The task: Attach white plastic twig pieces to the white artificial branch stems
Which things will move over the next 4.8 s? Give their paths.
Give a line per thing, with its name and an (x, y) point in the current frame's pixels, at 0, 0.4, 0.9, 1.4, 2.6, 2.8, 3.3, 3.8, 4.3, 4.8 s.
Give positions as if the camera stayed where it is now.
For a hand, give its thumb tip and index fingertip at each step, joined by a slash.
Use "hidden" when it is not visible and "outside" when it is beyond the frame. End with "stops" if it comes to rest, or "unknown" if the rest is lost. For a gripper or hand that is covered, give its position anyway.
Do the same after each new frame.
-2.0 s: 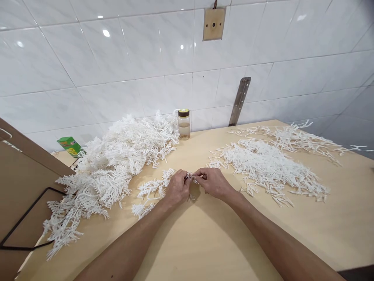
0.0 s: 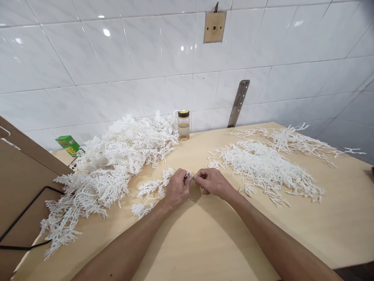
white artificial branch with leafy sprigs: (154, 190) (154, 190) (162, 190) (148, 188) (165, 182) (171, 186) (190, 183) (192, 193) (182, 186) (183, 186)
left hand: (189, 177)/(188, 183) (187, 169)/(186, 176) (199, 185)/(207, 186) (170, 157)/(171, 161) (191, 162)/(193, 156) (192, 163)/(192, 153) (185, 160)/(185, 159) (198, 180)/(199, 186) (190, 167)/(187, 175) (192, 168)/(186, 177)
right hand: (196, 179)/(197, 185) (209, 168)/(209, 169) (200, 171)/(199, 175) (175, 214)/(168, 210) (181, 182)/(178, 172) (189, 174)/(185, 176) (203, 159)/(204, 165) (199, 167)/(193, 168) (196, 171)/(192, 169) (204, 160)/(207, 168)

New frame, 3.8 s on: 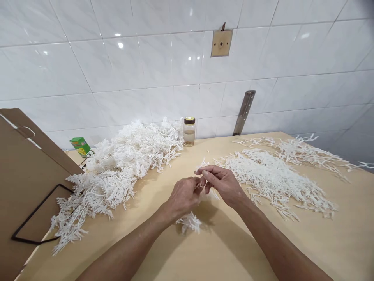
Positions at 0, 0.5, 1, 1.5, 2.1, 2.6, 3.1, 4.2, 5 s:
white artificial branch with leafy sprigs: (197, 199) (187, 191) (188, 191) (192, 192) (186, 187) (187, 183) (185, 178) stops
left hand: (203, 187)/(204, 192) (195, 173)/(192, 180) (198, 174)/(191, 182) (203, 196)/(199, 189) (186, 191)/(183, 190) (182, 171)/(184, 168) (196, 181)/(196, 184) (193, 178)/(194, 174) (195, 173)/(187, 179)
right hand: (204, 173)/(198, 174) (201, 177)/(197, 175) (209, 166)/(212, 175) (211, 164)/(213, 172) (211, 165)/(214, 172) (204, 170)/(206, 178) (203, 172)/(204, 180) (204, 171)/(204, 175) (200, 175)/(201, 177)

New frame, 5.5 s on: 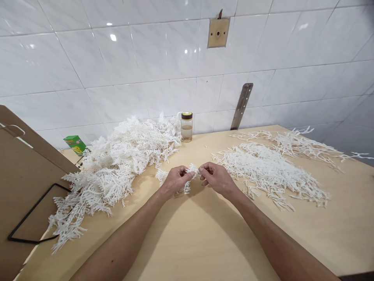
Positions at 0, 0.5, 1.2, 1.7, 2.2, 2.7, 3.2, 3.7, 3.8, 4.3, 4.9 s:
left hand: (197, 173)/(191, 177) (194, 173)/(188, 175) (195, 174)/(191, 178) (196, 175)/(192, 179) (193, 170)/(189, 176) (197, 173)/(192, 176) (197, 174)/(189, 179) (195, 175)/(190, 179) (195, 175)/(190, 179) (193, 172)/(187, 178) (190, 171)/(187, 172)
right hand: (199, 170)/(200, 173) (200, 172)/(200, 174) (200, 173)/(199, 176) (204, 171)/(202, 173) (200, 169)/(198, 169) (198, 172)/(196, 175) (200, 172)/(199, 176) (200, 174)/(201, 178) (200, 172)/(201, 175) (211, 163)/(211, 167) (212, 159)/(211, 162)

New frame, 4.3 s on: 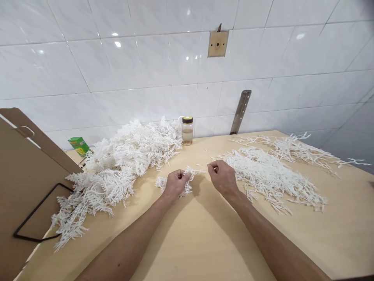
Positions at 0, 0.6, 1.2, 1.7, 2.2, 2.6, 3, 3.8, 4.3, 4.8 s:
right hand: (210, 166)/(211, 170) (211, 162)/(210, 165) (197, 174)/(195, 171) (196, 175)/(195, 177) (196, 175)/(194, 177) (198, 175)/(197, 178) (197, 178)/(197, 181) (230, 162)/(229, 159) (194, 176)/(194, 180) (196, 176)/(196, 179)

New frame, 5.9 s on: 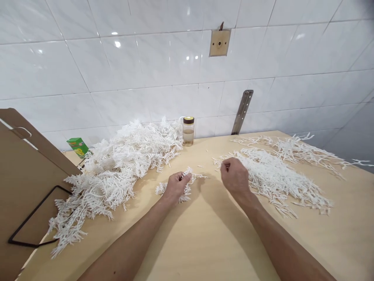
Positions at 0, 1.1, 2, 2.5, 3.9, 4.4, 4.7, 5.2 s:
white artificial branch with leafy sprigs: (181, 184) (181, 185) (183, 184) (181, 186) (185, 179) (180, 180) (181, 170) (176, 172)
left hand: (192, 173)/(187, 183) (194, 175)/(189, 183) (195, 173)/(191, 182) (195, 174)/(191, 182) (192, 172)/(189, 175) (208, 180)/(207, 185) (193, 170)/(194, 171) (191, 169)/(188, 171)
right hand: (225, 166)/(222, 165) (193, 179)/(197, 179) (216, 168)/(213, 167) (196, 180)/(196, 187) (204, 173)/(205, 175) (204, 168)/(206, 172) (202, 170)/(206, 172) (200, 173)/(202, 172)

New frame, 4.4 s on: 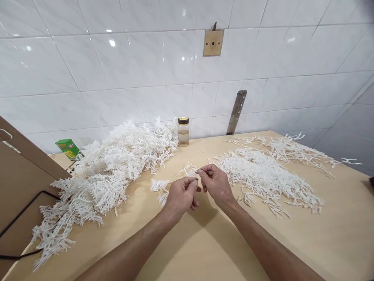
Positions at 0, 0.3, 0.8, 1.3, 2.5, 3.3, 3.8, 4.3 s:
white artificial branch with leafy sprigs: (174, 183) (175, 172) (170, 174) (169, 180) (170, 182) (167, 179) stops
left hand: (202, 182)/(201, 187) (187, 172)/(188, 173) (185, 170)/(182, 173) (191, 178)/(188, 174) (198, 181)/(196, 187) (191, 174)/(190, 180) (192, 177)/(190, 182) (190, 178)/(186, 186)
right hand: (198, 170)/(201, 173) (196, 172)/(200, 174) (194, 174)/(197, 173) (193, 172)/(193, 181) (194, 179)/(194, 178) (197, 176)/(197, 182) stops

